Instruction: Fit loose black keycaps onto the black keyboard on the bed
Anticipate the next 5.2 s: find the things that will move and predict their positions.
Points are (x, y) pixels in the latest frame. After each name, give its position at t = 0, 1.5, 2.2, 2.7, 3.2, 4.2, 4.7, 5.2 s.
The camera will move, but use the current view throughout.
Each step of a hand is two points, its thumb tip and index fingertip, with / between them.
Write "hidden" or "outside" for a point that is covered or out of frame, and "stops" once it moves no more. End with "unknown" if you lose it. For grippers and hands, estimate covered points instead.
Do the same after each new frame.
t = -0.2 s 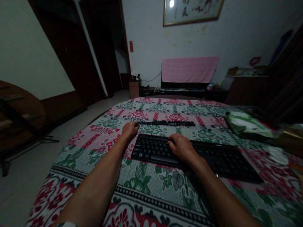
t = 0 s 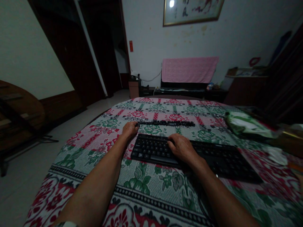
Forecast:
wire keycap puller: (136, 124) (138, 134) (139, 133) (136, 130) stops
left hand: (138, 127)/(138, 124) (142, 134)/(142, 137) (143, 134)/(143, 137) (139, 130)/(140, 130) unknown
right hand: (170, 141)/(169, 141) (169, 141)/(168, 142) (162, 177)/(156, 142) (158, 172)/(154, 141) (158, 173)/(155, 142) (155, 173)/(155, 142) (155, 176)/(154, 143) (158, 179)/(157, 145)

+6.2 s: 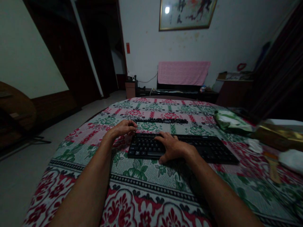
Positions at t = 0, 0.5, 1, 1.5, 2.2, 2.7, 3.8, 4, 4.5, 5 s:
wire keycap puller: (134, 129) (134, 128) (137, 128) (140, 129) (142, 127) (138, 124) (141, 124) (141, 125) (140, 123) (143, 121)
left hand: (136, 130)/(137, 128) (136, 129)/(137, 126) (138, 132)/(140, 129) (142, 132)/(143, 132) (143, 130)/(143, 133) (141, 129)/(141, 130) (142, 127)/(142, 129) (143, 128)/(142, 130) (142, 127)/(142, 129) (144, 125)/(145, 126)

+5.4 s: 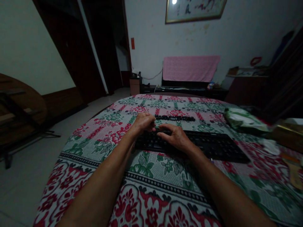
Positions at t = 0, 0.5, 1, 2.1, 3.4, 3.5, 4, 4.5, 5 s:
wire keycap puller: (151, 117) (153, 116) (159, 122) (142, 117) (141, 118) (141, 118) (142, 114) (148, 122) (148, 122)
black keycap: (154, 129) (162, 128) (164, 124) (144, 119) (143, 119) (142, 119) hidden hidden hidden
left hand: (155, 120)/(155, 121) (161, 120)/(161, 120) (161, 124)/(164, 122) (144, 119)/(144, 117) (142, 119)/(142, 118) (142, 119)/(142, 117) (145, 117)/(146, 114) (152, 125)/(153, 125) (151, 122)/(148, 126)
right hand: (159, 134)/(157, 128) (163, 132)/(163, 130) (165, 128)/(165, 125) (167, 127)/(165, 126) (165, 133)/(162, 131) stops

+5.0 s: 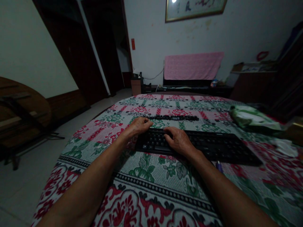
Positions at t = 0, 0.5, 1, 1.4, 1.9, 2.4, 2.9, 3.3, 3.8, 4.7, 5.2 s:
wire keycap puller: (148, 122) (146, 119) (149, 122) (151, 124) (150, 123) (150, 122) (151, 116) (153, 115) (155, 115) (156, 117) (161, 124)
black keycap: hidden hidden hidden hidden hidden hidden (151, 129) (158, 129) (163, 129) (165, 128) (165, 128)
left hand: (151, 123)/(149, 127) (151, 120)/(147, 123) (154, 123)/(150, 127) (154, 125)/(152, 130) (153, 127)/(151, 130) (152, 126)/(150, 129) (153, 121)/(152, 124) (158, 123)/(158, 126) (163, 121)/(162, 124) (165, 118)/(164, 120) (163, 127)/(164, 122)
right hand: (166, 135)/(163, 131) (166, 135)/(163, 131) (166, 135)/(163, 131) (166, 135)/(163, 132) (166, 135)/(163, 131) (164, 136)/(163, 133) (159, 141)/(162, 133) (160, 136)/(159, 132) (163, 132)/(164, 129) (166, 129)/(165, 124) (168, 126)/(167, 125)

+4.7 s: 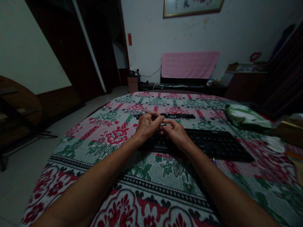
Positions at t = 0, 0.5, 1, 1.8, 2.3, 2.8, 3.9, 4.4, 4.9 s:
wire keycap puller: (153, 115) (158, 122) (161, 127) (141, 111) (141, 113) (141, 110) (149, 121) (151, 123) (151, 123)
black keycap: (162, 126) (162, 126) (163, 125) (142, 115) (143, 116) (143, 116) hidden hidden hidden
left hand: (163, 116)/(161, 118) (160, 125)/(161, 120) (163, 128)/(161, 126) (141, 116)/(142, 115) (142, 117)/(142, 116) (142, 114)/(143, 111) (151, 123)/(149, 126) (153, 125)/(152, 130) (154, 125)/(154, 127)
right hand: (163, 127)/(162, 123) (165, 124)/(164, 123) (163, 124)/(162, 126) (167, 126)/(164, 129) (165, 127)/(163, 129) stops

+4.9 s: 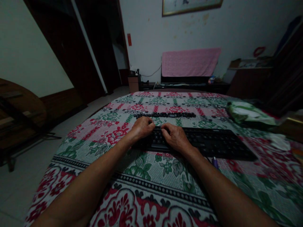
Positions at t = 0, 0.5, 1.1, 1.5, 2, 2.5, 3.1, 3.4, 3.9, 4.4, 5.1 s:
wire keycap puller: (151, 122) (149, 117) (150, 112) (150, 112) (151, 112) (157, 123) (158, 131) (140, 112) (143, 114) (143, 115) (147, 113)
black keycap: hidden hidden (154, 127) (158, 126) (161, 124) (162, 124) (161, 123) (143, 115) (145, 116) (144, 117) hidden
left hand: (153, 124)/(154, 127) (149, 120)/(150, 123) (153, 118)/(154, 121) (157, 117)/(157, 122) (161, 116)/(161, 119) (159, 125)/(161, 122) (158, 125)/(157, 121) (142, 115)/(141, 113) (145, 117)/(144, 115) (145, 118)/(145, 116) (152, 114)/(153, 115)
right hand: (163, 130)/(161, 129) (161, 133)/(161, 131) (158, 131)/(157, 127) (159, 129)/(158, 127) (160, 128)/(161, 125) (162, 126)/(162, 124) (164, 122)/(161, 123) (169, 124)/(165, 123) (168, 126)/(164, 126) (167, 128)/(163, 128) (166, 130)/(163, 129)

